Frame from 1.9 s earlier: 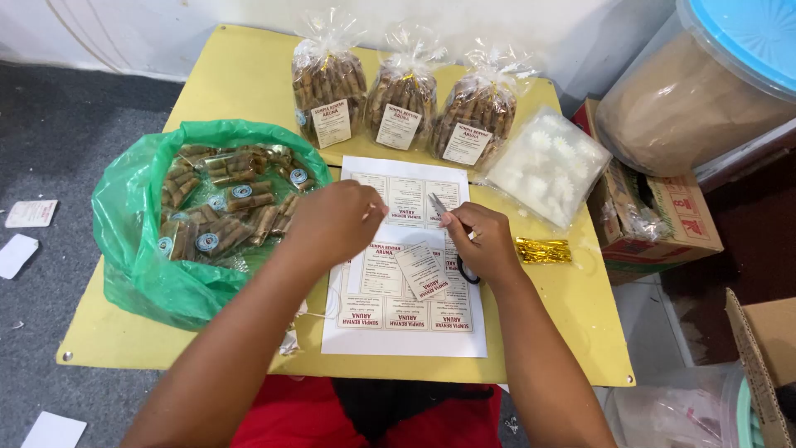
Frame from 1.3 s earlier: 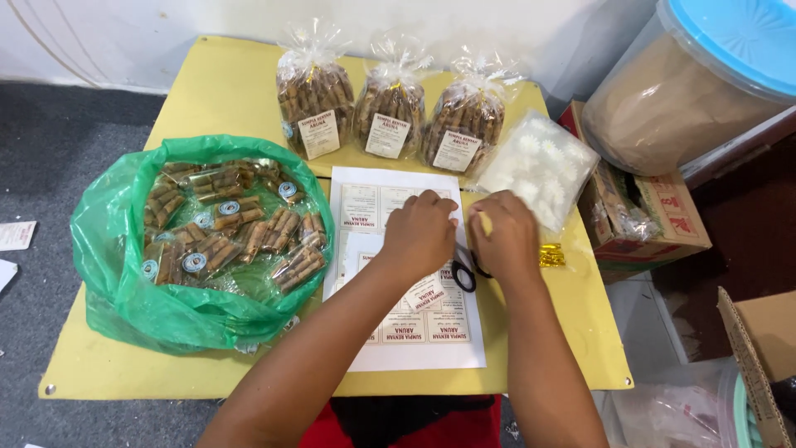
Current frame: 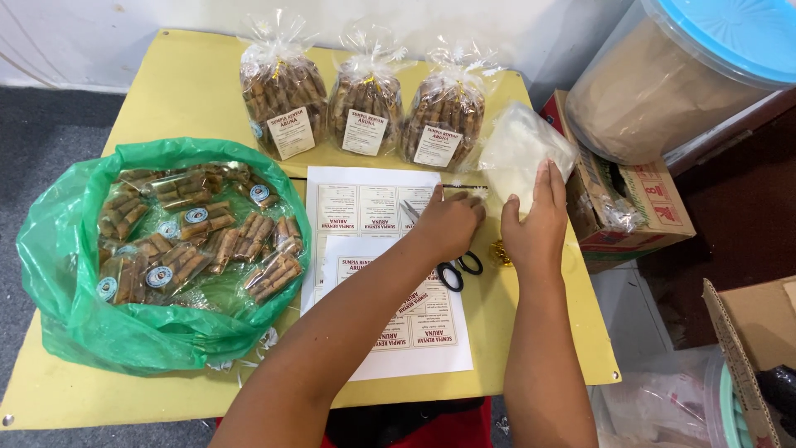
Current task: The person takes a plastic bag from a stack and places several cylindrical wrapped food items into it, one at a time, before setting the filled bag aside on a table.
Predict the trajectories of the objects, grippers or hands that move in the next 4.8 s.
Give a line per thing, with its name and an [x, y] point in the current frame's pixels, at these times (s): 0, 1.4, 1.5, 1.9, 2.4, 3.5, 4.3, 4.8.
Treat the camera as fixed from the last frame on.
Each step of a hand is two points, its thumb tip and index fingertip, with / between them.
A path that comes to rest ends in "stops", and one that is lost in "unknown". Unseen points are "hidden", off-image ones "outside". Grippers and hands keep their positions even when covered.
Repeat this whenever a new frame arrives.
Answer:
clear daisy-print plastic bag: [520, 168] [404, 179] [404, 175] [416, 188] [401, 197] [394, 180] [415, 205] [409, 217]
left hand: [472, 225]/[482, 212] [325, 171]/[325, 155] [320, 170]/[320, 156] [343, 184]/[332, 177] [316, 171]/[315, 177] [278, 163]/[281, 151] [333, 195]/[372, 187] [364, 235]/[386, 187]
right hand: [516, 201]/[543, 164] [486, 202]/[488, 177] [483, 200]/[492, 176] [495, 191]/[488, 193] [475, 195]/[465, 221] [464, 200]/[461, 220] [474, 209]/[467, 195] [492, 207]/[501, 156]

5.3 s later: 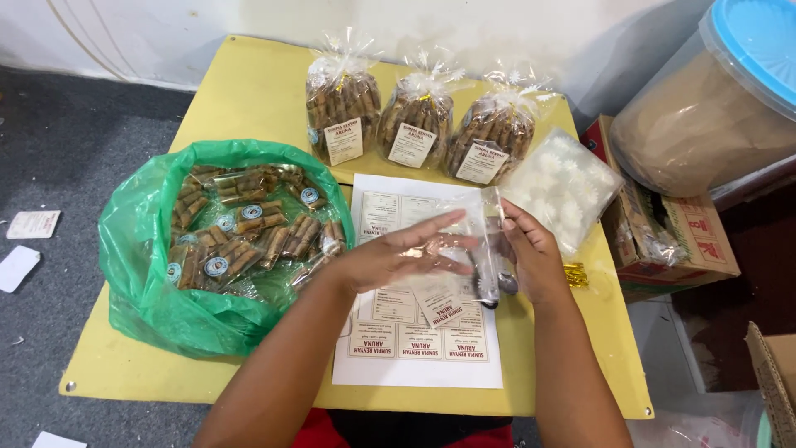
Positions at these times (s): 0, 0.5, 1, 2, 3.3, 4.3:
left hand: [453, 271]/[474, 215] [420, 261]/[453, 218] [442, 227]/[459, 203] [432, 262]/[461, 217] [456, 238]/[470, 223] [452, 244]/[449, 229]
right hand: [510, 224]/[504, 202] [534, 220]/[529, 206] [529, 217]/[522, 198] [499, 224]/[499, 209] [514, 220]/[509, 227] [532, 212]/[518, 221]

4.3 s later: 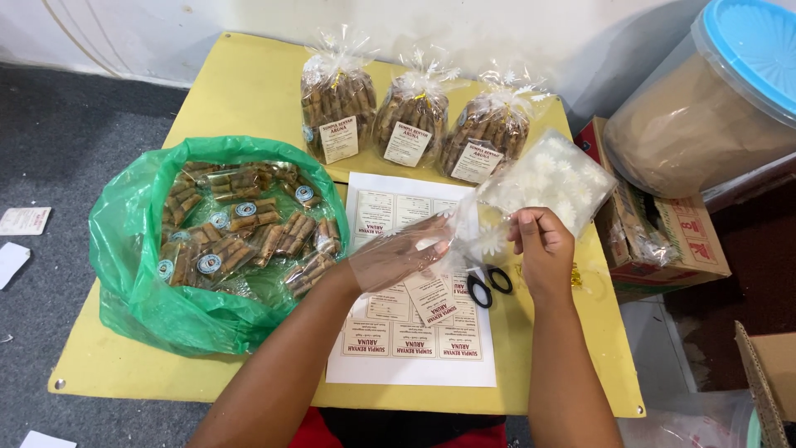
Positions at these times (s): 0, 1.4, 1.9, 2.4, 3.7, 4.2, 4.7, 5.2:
clear daisy-print plastic bag: [438, 241] [446, 226] [440, 223] [447, 225] [456, 211] [457, 208] [458, 208] [454, 219]
left hand: [448, 241]/[445, 227] [423, 239]/[439, 201] [406, 218]/[440, 198] [387, 204]/[431, 198] [385, 185]/[408, 172] [391, 191]/[408, 161] [397, 195]/[404, 161] [399, 222]/[427, 194]
right hand: [528, 211]/[514, 219] [540, 211]/[530, 218] [523, 212]/[511, 221] [533, 215]/[527, 224] [540, 208]/[533, 218] [548, 208]/[533, 216] [547, 207]/[534, 211] [525, 209]/[517, 216]

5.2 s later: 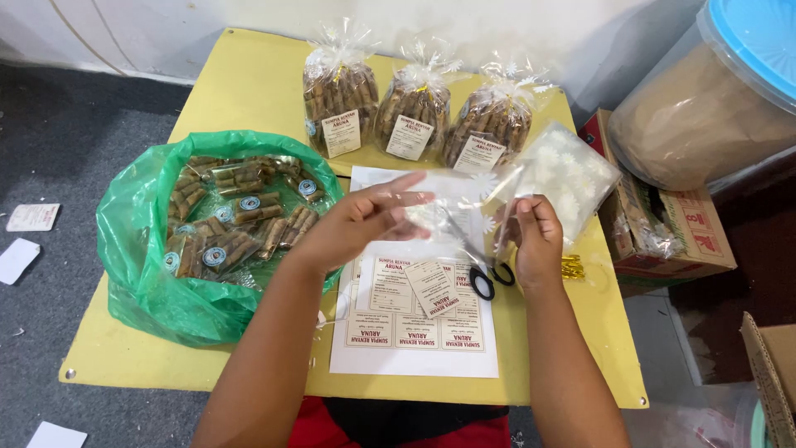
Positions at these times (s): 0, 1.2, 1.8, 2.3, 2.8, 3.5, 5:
clear daisy-print plastic bag: [454, 212] [439, 229] [447, 227] [451, 207] [453, 206] [455, 197] [451, 200]
wrapped pack of snack rolls: [300, 228] [300, 228] [300, 228] [301, 228] [302, 228] [312, 203] [372, 206]
left hand: [399, 213]/[426, 186] [433, 243]/[453, 196] [424, 228]/[451, 200] [349, 204]/[374, 187] [315, 249]/[307, 214] [315, 191]/[323, 188] [368, 212]/[376, 182]
right hand: [526, 202]/[518, 209] [517, 203]/[507, 209] [523, 201]/[507, 210] [554, 198]/[539, 204] [548, 198]/[534, 206] [541, 196]/[528, 206] [542, 197]/[527, 207]

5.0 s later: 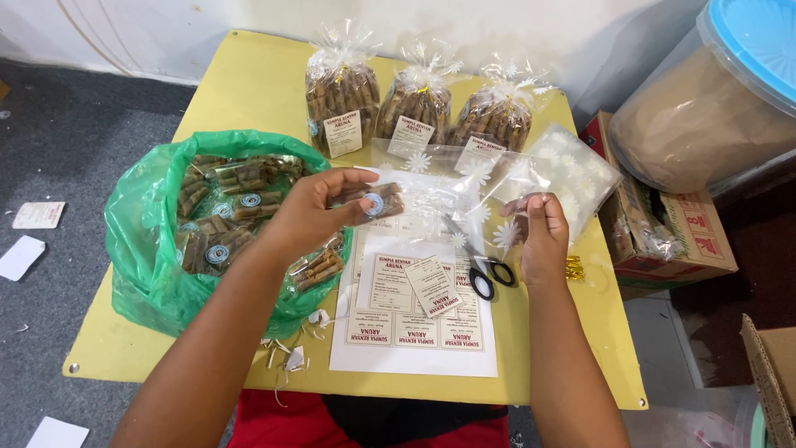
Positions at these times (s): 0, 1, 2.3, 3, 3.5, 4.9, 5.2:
clear daisy-print plastic bag: [450, 199] [439, 217] [426, 248] [423, 255] [431, 245] [449, 213] [448, 212]
wrapped pack of snack rolls: [372, 203] [437, 209] [470, 240] [469, 242] [478, 238] stops
left hand: [368, 209]/[376, 180] [445, 218]/[442, 215] [474, 245]/[471, 239] [434, 236]/[452, 229] [468, 276]/[483, 251] [325, 258]/[313, 240] [322, 289]/[312, 249]
right hand: [540, 196]/[526, 207] [513, 208]/[512, 208] [490, 222]/[483, 216] [492, 221]/[480, 215] [497, 211]/[489, 209] [530, 200]/[523, 200] [529, 200]/[522, 200]

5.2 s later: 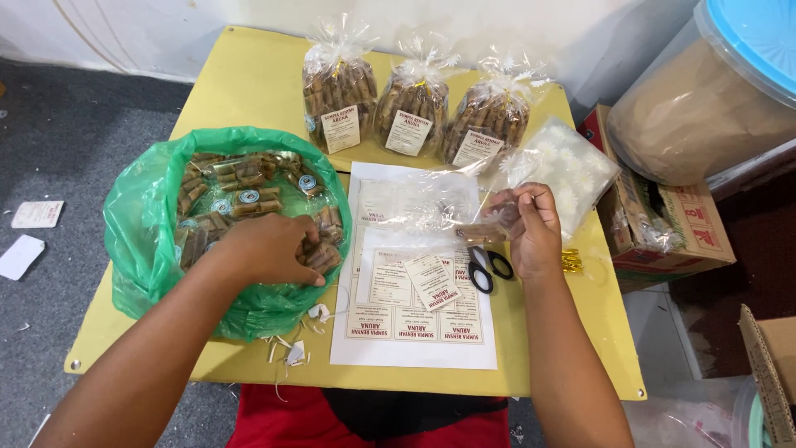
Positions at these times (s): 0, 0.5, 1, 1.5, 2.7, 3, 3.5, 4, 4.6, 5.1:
wrapped pack of snack rolls: [320, 258] [343, 208] [389, 221] [432, 220] [479, 228] stops
wrapped pack of snack rolls: [328, 224] [328, 224] [328, 224] [328, 224] [328, 224] [328, 224] [331, 228] [329, 221] [333, 211] [382, 202]
left hand: [321, 283]/[310, 243] [343, 219]/[347, 203] [390, 228]/[404, 212] [436, 226]/[455, 206] [416, 253]/[421, 249] [330, 220]/[335, 218] [344, 255]/[332, 204] [323, 211]/[330, 200] [298, 201]/[329, 192] [364, 208]/[368, 175]

